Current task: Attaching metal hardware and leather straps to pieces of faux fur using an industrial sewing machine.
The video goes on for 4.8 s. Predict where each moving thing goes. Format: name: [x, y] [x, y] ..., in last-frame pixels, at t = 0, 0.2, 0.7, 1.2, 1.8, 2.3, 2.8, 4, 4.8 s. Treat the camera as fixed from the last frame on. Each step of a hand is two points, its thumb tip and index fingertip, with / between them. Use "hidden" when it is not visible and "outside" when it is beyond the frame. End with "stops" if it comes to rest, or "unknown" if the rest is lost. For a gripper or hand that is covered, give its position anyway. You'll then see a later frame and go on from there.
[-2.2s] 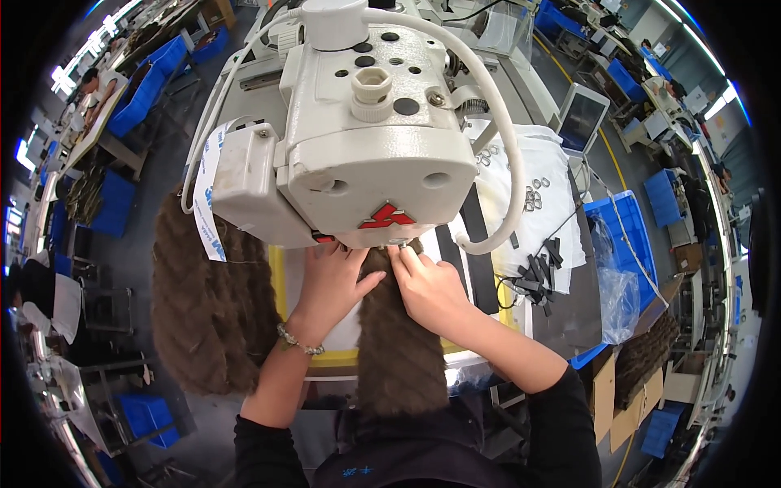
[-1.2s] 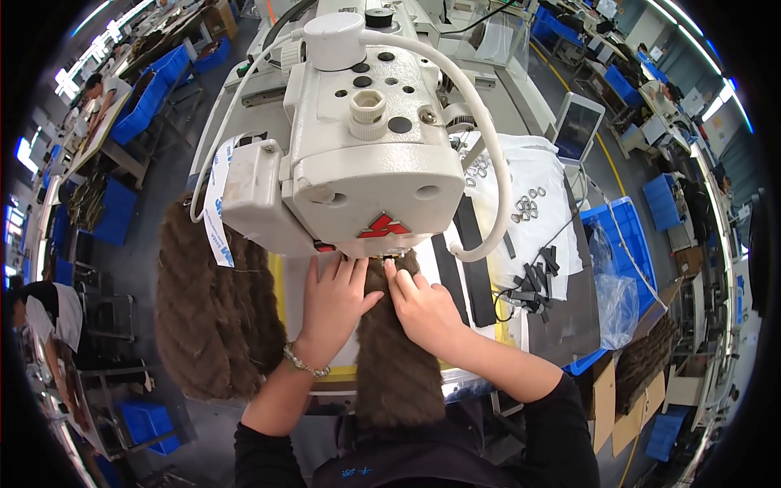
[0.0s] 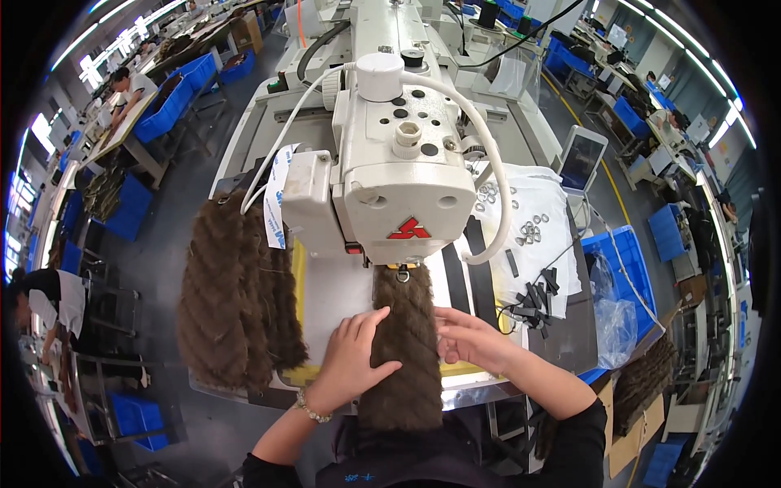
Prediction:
brown faux fur piece with strap and ring: [404, 348] [405, 348] [391, 371] [398, 387] [396, 388] [396, 397] [406, 402] [206, 357] [215, 298]
left hand: [398, 365]/[386, 309] [400, 371]/[385, 317] [377, 345]/[354, 306] [389, 377]/[362, 323] [404, 374]/[374, 315] [390, 372]/[365, 310] [348, 392]/[320, 351] [67, 184]/[56, 160] [177, 230]/[177, 188]
right hand: [440, 331]/[428, 309] [422, 342]/[416, 310] [412, 395]/[403, 365] [413, 382]/[407, 350] [410, 365]/[417, 333] [409, 373]/[413, 359] [425, 373]/[419, 364] [268, 424]/[246, 405] [283, 379]/[277, 326]

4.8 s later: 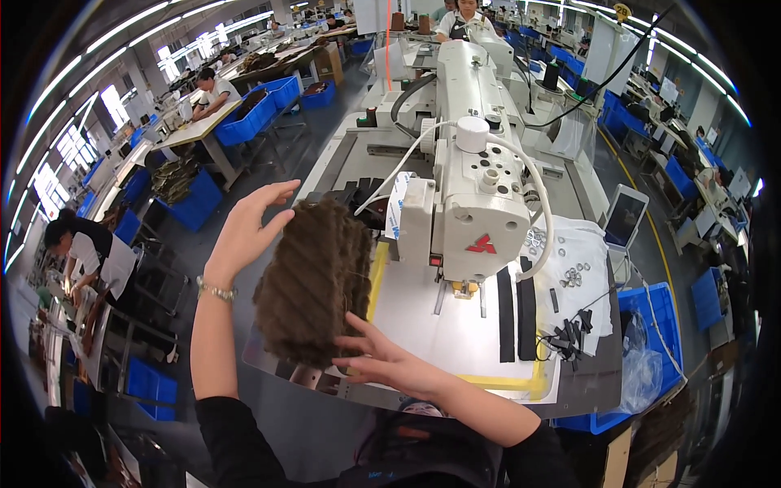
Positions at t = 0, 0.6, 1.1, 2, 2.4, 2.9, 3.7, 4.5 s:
left hand: [291, 215]/[298, 183] [469, 376]/[470, 364] [503, 364]/[513, 354] [499, 341]/[509, 329] [500, 341]/[501, 331] [497, 337]/[500, 330] [496, 341]/[503, 328] [499, 340]/[506, 337]
right hand: [352, 356]/[351, 318] [478, 409]/[470, 404] [522, 381]/[518, 375] [512, 344]/[514, 331] [506, 342]/[506, 339] [505, 342]/[505, 339] [505, 349]/[505, 340] [506, 337]/[498, 312]

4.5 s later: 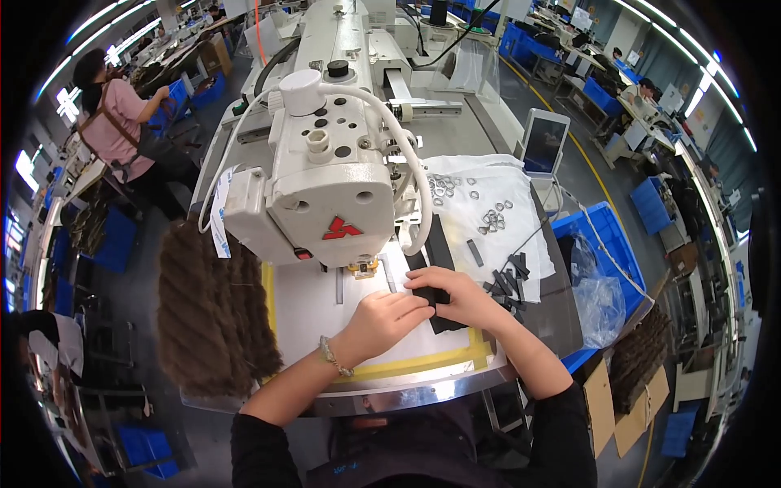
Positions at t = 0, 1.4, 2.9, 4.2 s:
black leather strap: [420, 276] [399, 302] [365, 274] [366, 275]
left hand: [418, 315]/[425, 310] [394, 361]/[402, 353] [393, 332]/[381, 291] [396, 336]/[387, 294]
right hand: [429, 306]/[410, 282] [418, 283]/[401, 267] [415, 280]/[404, 271] [413, 286]/[400, 279]

